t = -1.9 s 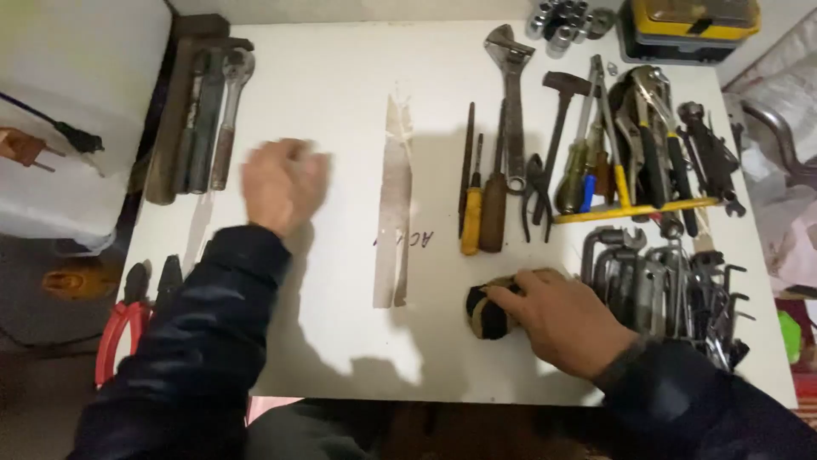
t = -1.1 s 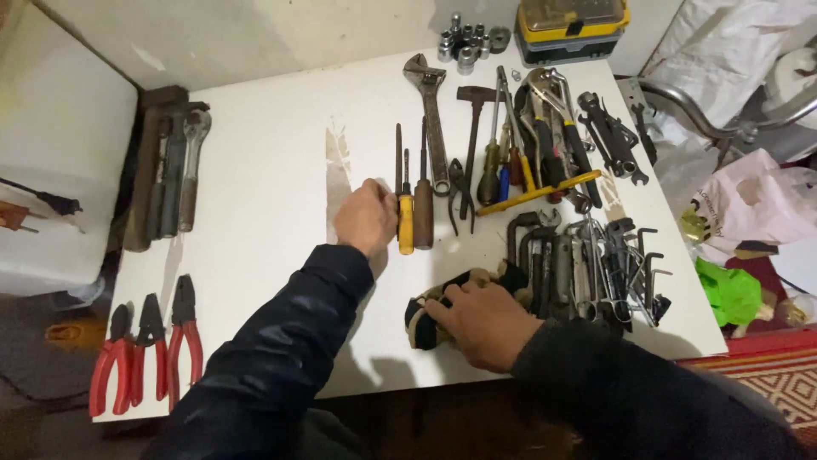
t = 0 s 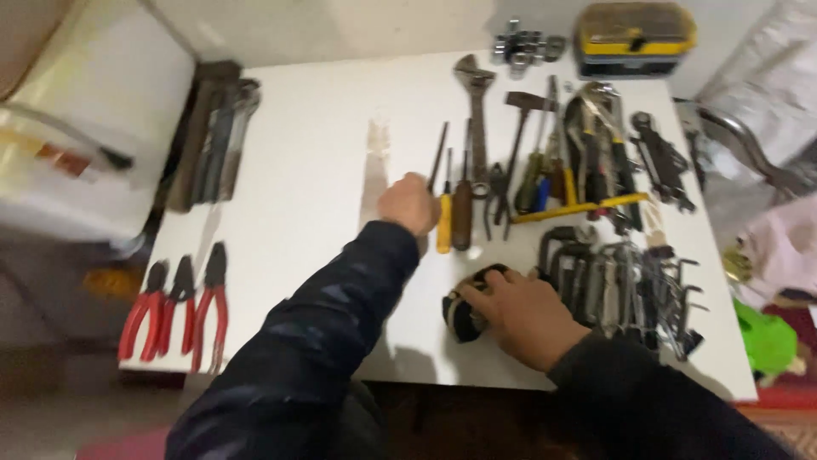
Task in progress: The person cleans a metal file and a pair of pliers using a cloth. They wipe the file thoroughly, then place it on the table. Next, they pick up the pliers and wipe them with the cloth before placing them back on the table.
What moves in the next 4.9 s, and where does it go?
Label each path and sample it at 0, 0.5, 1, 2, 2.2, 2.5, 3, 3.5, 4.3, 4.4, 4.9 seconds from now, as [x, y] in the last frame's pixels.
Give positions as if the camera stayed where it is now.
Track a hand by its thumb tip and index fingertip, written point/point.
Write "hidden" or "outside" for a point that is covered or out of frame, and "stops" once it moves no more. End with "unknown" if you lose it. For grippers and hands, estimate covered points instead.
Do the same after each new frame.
rusty metal file: [434, 174] [437, 175] [428, 177] [394, 255] [402, 222] [411, 263] [399, 282] [399, 251] [416, 261] [421, 262] [445, 267]
black and tan cloth: [477, 302] [477, 302] [492, 266] [471, 179] [398, 272] [450, 202] [415, 250] [464, 214] [427, 264] [420, 263] [488, 211]
left hand: [432, 202]/[418, 196] [423, 201]/[422, 201] [423, 218]/[431, 207] [380, 304]/[399, 297] [384, 302]/[391, 312] [394, 314]/[412, 308] [385, 287]/[381, 326] [384, 296]/[412, 302] [399, 295]/[419, 301] [403, 296]/[412, 312] [407, 316]/[427, 291]
right hand: [504, 315]/[463, 284] [482, 315]/[459, 282] [485, 272]/[475, 236] [469, 175]/[474, 162] [393, 281]/[378, 237] [444, 186]/[450, 154] [409, 254]/[407, 216] [465, 212]/[472, 181] [413, 281]/[407, 239] [411, 279]/[408, 240] [487, 185]/[482, 177]

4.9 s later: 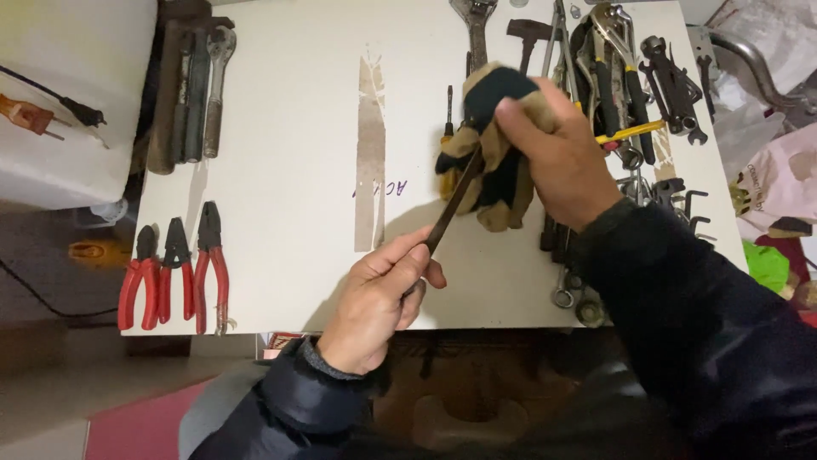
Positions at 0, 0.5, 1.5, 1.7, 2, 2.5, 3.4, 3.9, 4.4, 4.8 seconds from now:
rusty metal file: [454, 202] [440, 213] [332, 169] [324, 145] [403, 165] [464, 169] [448, 171] [471, 191] [462, 203] [472, 190]
black and tan cloth: [495, 143] [502, 197] [475, 208] [498, 185] [474, 177] [506, 116] [523, 113] [494, 143] [504, 153] [516, 150]
left hand: [418, 255]/[436, 229] [404, 250]/[417, 226] [399, 172]/[422, 158] [363, 157]/[383, 149] [402, 183]/[419, 161] [449, 211]/[469, 187] [424, 205]/[447, 233] [452, 215]/[462, 243] [445, 212]/[462, 219] [460, 221]/[460, 211]
right hand: [501, 104]/[491, 101] [480, 161]/[484, 158] [453, 180]/[441, 153] [459, 134]/[492, 116] [453, 173]/[454, 134] [511, 82]/[530, 41] [553, 52]/[544, 89] [493, 115]/[490, 95] [504, 102]/[500, 98] [521, 104]/[510, 108]

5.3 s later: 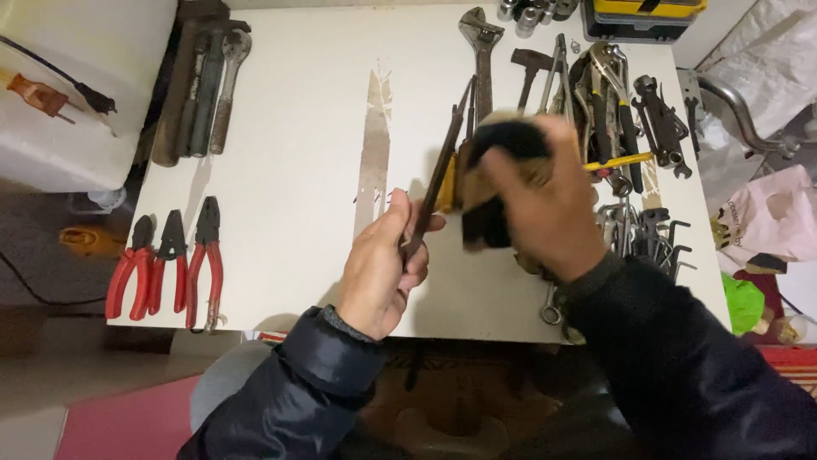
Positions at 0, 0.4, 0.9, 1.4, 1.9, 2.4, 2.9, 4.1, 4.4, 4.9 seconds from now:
rusty metal file: [440, 170] [459, 192] [449, 197] [440, 202] [465, 192] [448, 208] [461, 181] [481, 203] [419, 188] [413, 193]
black and tan cloth: [500, 172] [501, 157] [448, 218] [471, 185] [511, 162] [469, 204] [513, 161] [535, 165] [484, 231] [491, 208]
left hand: [395, 193]/[430, 218] [431, 203]/[439, 235] [396, 195]/[415, 251] [403, 199]/[445, 210] [413, 206]/[449, 222] [437, 228]/[443, 213] [436, 224]/[449, 206] [454, 236]/[466, 229] [406, 217]/[420, 214] [374, 193]/[421, 206]
right hand: [478, 152]/[503, 126] [488, 132]/[505, 110] [436, 213]/[437, 177] [466, 190]/[456, 165] [515, 133]/[517, 114] [465, 192]/[461, 161] [520, 142]/[523, 110] [543, 115]/[565, 119] [471, 236]/[474, 212] [485, 226]/[484, 191]

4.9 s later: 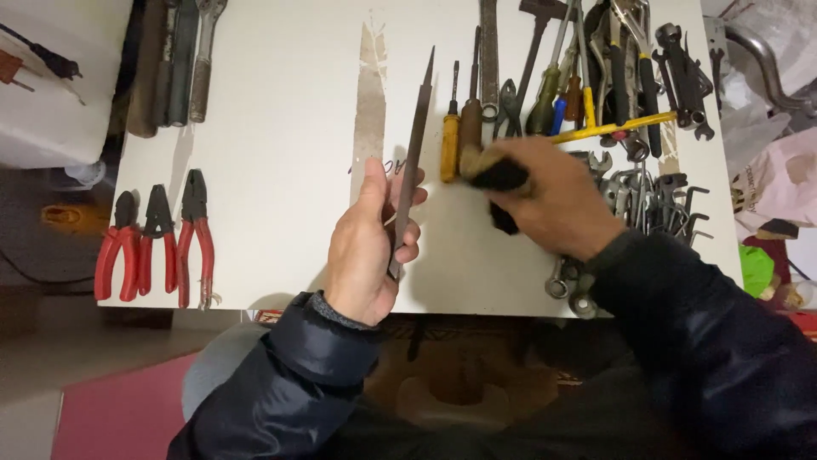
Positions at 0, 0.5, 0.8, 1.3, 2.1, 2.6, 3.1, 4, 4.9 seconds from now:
rusty metal file: [412, 164] [449, 189] [427, 200] [478, 174] [480, 186] [469, 196] [469, 198] [468, 218] [414, 167]
black and tan cloth: [498, 179] [472, 142] [467, 168] [522, 132] [541, 117] [497, 161] [510, 171] [500, 180] [497, 218]
left hand: [370, 164]/[422, 177] [381, 161]/[458, 184] [391, 161]/[443, 187] [447, 196]/[483, 201] [454, 220]/[472, 205] [461, 210]/[472, 189] [456, 209]/[468, 194] [457, 219]/[481, 220] [449, 206]/[446, 189]
right hand: [491, 198]/[490, 160] [480, 149]/[475, 101] [456, 183]/[469, 129] [545, 144]/[527, 88] [538, 115]/[545, 85] [531, 164]/[502, 120] [531, 182]/[513, 132] [531, 181]/[487, 156] [469, 230]/[467, 189]

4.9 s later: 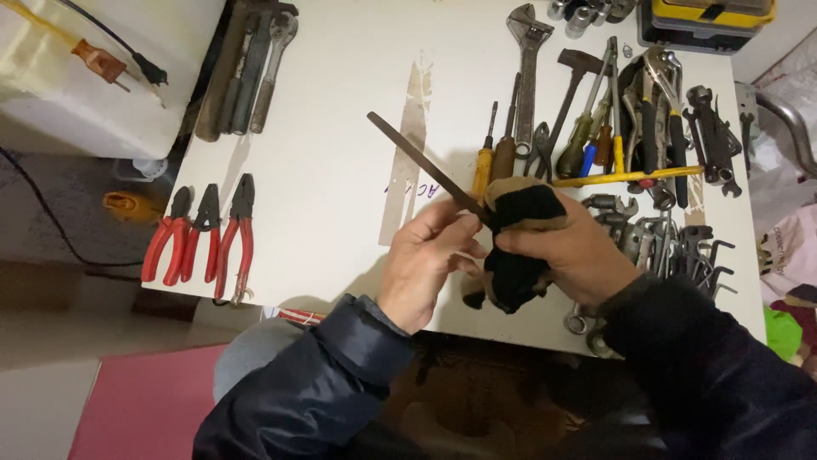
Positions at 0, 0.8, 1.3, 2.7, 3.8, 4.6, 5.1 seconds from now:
rusty metal file: [447, 183] [475, 188] [493, 192] [495, 190] hidden hidden [481, 203]
black and tan cloth: [520, 236] [499, 220] [560, 168] [584, 149] [484, 216] [482, 219] [511, 208]
left hand: [476, 221]/[474, 206] [467, 218]/[468, 253] [481, 231]/[488, 211] [466, 221]/[482, 211] [463, 219]/[465, 246] [436, 190]/[437, 242] [440, 189]/[482, 207]
right hand: [492, 245]/[494, 207] [492, 229]/[495, 189] [547, 164]/[564, 139] [565, 150]/[600, 119] [473, 222]/[473, 185] [468, 224]/[484, 188] [501, 196]/[501, 169]

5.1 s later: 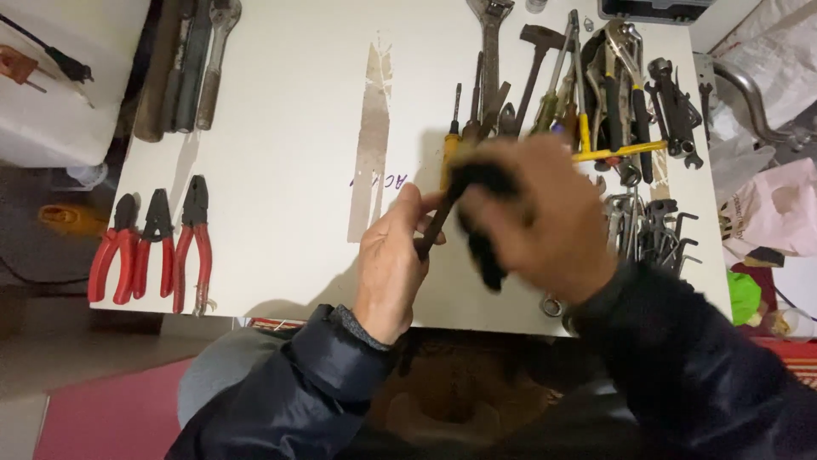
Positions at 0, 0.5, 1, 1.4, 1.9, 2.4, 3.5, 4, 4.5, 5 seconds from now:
rusty metal file: [449, 198] [479, 186] [464, 181] [458, 179] [482, 147] [467, 196] [451, 187] [466, 165] [463, 176] [472, 191]
black and tan cloth: [480, 204] [541, 132] [454, 212] [539, 141] [458, 214] [499, 153] [491, 191] [428, 219] [522, 137] [491, 166]
left hand: [405, 188]/[451, 202] [423, 192]/[463, 210] [412, 189]/[427, 223] [414, 191]/[445, 204] [431, 215]/[434, 211] [444, 205]/[470, 217] [428, 199]/[439, 212] [415, 197]/[427, 221] [431, 204]/[445, 209] [447, 206]/[451, 225]
right hand: [468, 192]/[467, 164] [543, 99]/[558, 76] [446, 203]/[442, 171] [579, 77]/[592, 46] [424, 255]/[464, 168] [486, 158]/[503, 118] [496, 171]/[490, 131] [422, 273]/[428, 196] [529, 125]/[528, 98] [501, 149]/[513, 102]

